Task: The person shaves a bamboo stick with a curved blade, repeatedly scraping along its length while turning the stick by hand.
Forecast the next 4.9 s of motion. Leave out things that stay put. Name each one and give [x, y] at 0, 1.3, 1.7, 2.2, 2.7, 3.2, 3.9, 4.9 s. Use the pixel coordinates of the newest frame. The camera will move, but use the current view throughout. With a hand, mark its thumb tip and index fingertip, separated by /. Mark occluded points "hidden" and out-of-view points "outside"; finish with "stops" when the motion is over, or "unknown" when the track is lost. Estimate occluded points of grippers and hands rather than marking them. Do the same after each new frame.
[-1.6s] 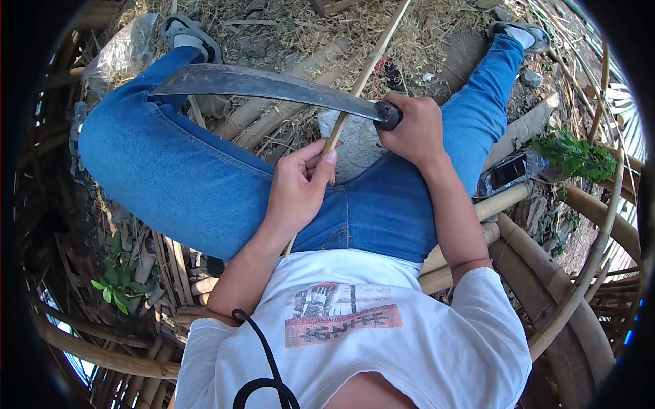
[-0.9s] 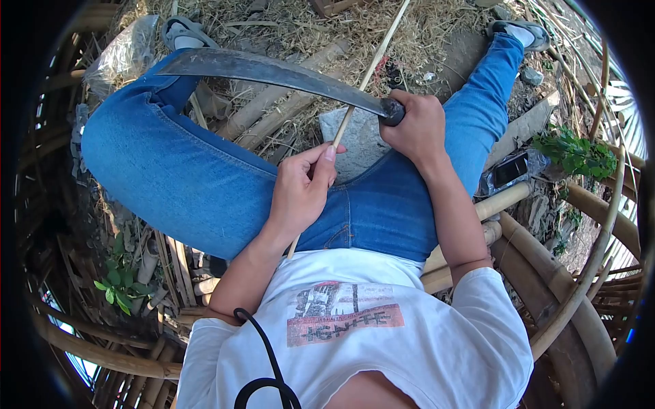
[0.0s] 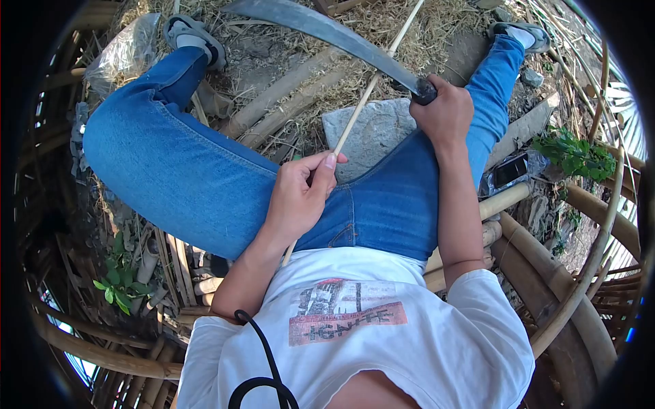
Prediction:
curved machete with black handle: [340, 36] [302, 80] [312, 65] [338, 48] [300, 99] [426, 35] [306, 72] [300, 94]
left hand: [335, 158]/[345, 162] [338, 157]/[341, 153] [339, 157]/[344, 152] [340, 158]/[349, 156] [333, 154]/[342, 154] [335, 155]/[343, 153] [332, 154]/[337, 175] [336, 150]/[340, 174]
right hand: [420, 92]/[424, 85] [393, 114]/[392, 107] [406, 109]/[406, 101] [420, 97]/[422, 89] [393, 116]/[392, 106] [432, 79]/[442, 84] [396, 111]/[394, 101] [394, 120]/[397, 109]

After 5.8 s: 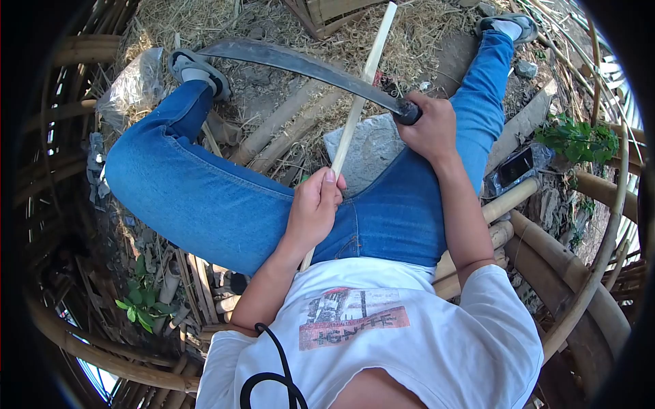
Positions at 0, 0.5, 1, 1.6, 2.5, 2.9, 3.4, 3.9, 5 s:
curved machete with black handle: [318, 70] [305, 95] [304, 96] [317, 75] [332, 73] [331, 60] [318, 74] [322, 70] [356, 46]
left hand: [332, 172]/[340, 192] [329, 167]/[348, 180] [342, 176]/[347, 180] [340, 175]/[343, 176] [340, 176]/[347, 181] [338, 174]/[345, 175] [341, 175]/[347, 180] stops
right hand: [398, 110]/[406, 108] [390, 122]/[392, 116] [388, 124]/[391, 117] [402, 116]/[399, 105] [409, 111]/[410, 101] [401, 107]/[407, 103] [402, 111]/[403, 105] [401, 113]/[397, 104] [416, 103]/[414, 91]

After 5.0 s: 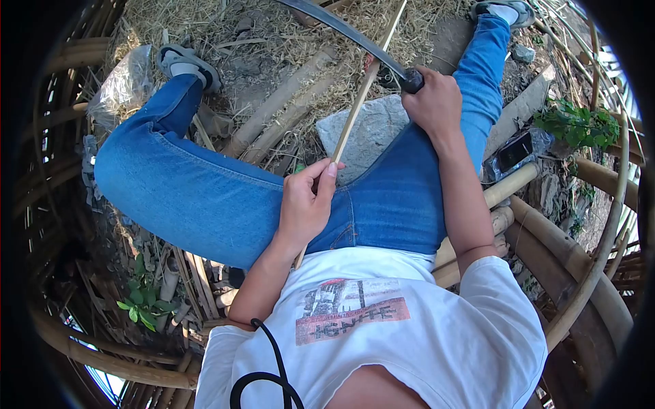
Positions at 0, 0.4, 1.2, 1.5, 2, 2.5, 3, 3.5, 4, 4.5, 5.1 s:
curved machete with black handle: [346, 30] [310, 67] [342, 34] [393, 26] [370, 32] [405, 20] [380, 6] outside outside outside [284, 12]
thin bamboo stick: [348, 126] [344, 130] [350, 128] [353, 125] [346, 142] [329, 176] [311, 169] [275, 158] [259, 111] [296, 65] [315, 93]
left hand: [334, 166]/[342, 167] [335, 165]/[339, 163] [336, 175]/[337, 171] [335, 176]/[337, 166] [325, 192]/[330, 184] [297, 236]/[306, 234] [292, 215]/[307, 200] [258, 207]/[278, 186] [252, 146]/[272, 129] [272, 115]/[288, 105] [309, 104]/[312, 127]
right hand: [410, 86]/[408, 74] [396, 96]/[394, 86] [401, 83]/[403, 77] [413, 73]/[419, 71] [409, 84]/[413, 79] [422, 72]/[429, 69] [418, 75]/[433, 82] [435, 32]/[467, 51] [433, 23]/[465, 33] [432, 37]/[448, 44] [395, 79]/[403, 75]

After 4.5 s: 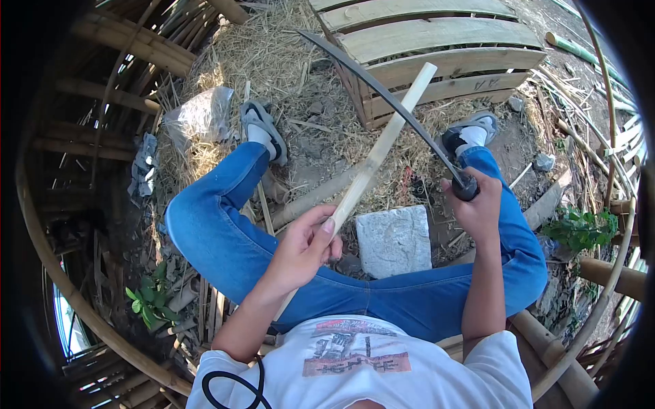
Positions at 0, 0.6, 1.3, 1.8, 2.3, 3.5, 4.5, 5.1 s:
curved machete with black handle: [389, 99] [354, 144] [352, 170] [353, 171] [402, 146] [406, 140] [382, 159] [355, 167]
thin bamboo stick: [354, 192] [362, 210] [368, 226] [372, 231] [379, 238] [384, 236] [376, 234] [376, 234]
left hand: [333, 223]/[343, 216] [356, 218]/[354, 232] [364, 229]/[365, 242] [368, 234]/[367, 248] [374, 242]/[372, 256] [376, 242]/[373, 257] [370, 237]/[374, 252] [370, 239]/[370, 255]
right hand: [445, 182]/[457, 186] [415, 210]/[421, 206] [407, 212]/[417, 211] [424, 215]/[422, 201] [442, 193]/[446, 184] [458, 193]/[458, 179] [417, 205]/[429, 207] [425, 211]/[422, 197]

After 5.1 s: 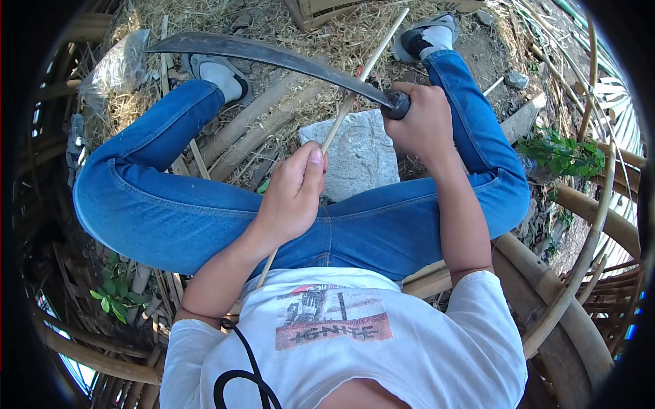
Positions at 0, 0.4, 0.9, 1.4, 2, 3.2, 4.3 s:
curved machete with black handle: [288, 60] [355, 36] [404, 24] [421, 23] [443, 13] [457, 5] [432, 70]
thin bamboo stick: [327, 141] [335, 147] [336, 152] [340, 156] [331, 145] [254, 139] [253, 125]
left hand: [320, 150]/[322, 172] [327, 156]/[327, 178] [329, 159]/[329, 182] [334, 161]/[331, 184] [324, 166]/[322, 177] [278, 169]/[276, 147] [273, 139]/[272, 128]
right hand: [393, 108]/[386, 92] [417, 94]/[416, 76] [439, 73]/[439, 66] [450, 71]/[457, 63] [465, 76]/[479, 81] [449, 80]/[466, 98] [430, 94]/[432, 111]

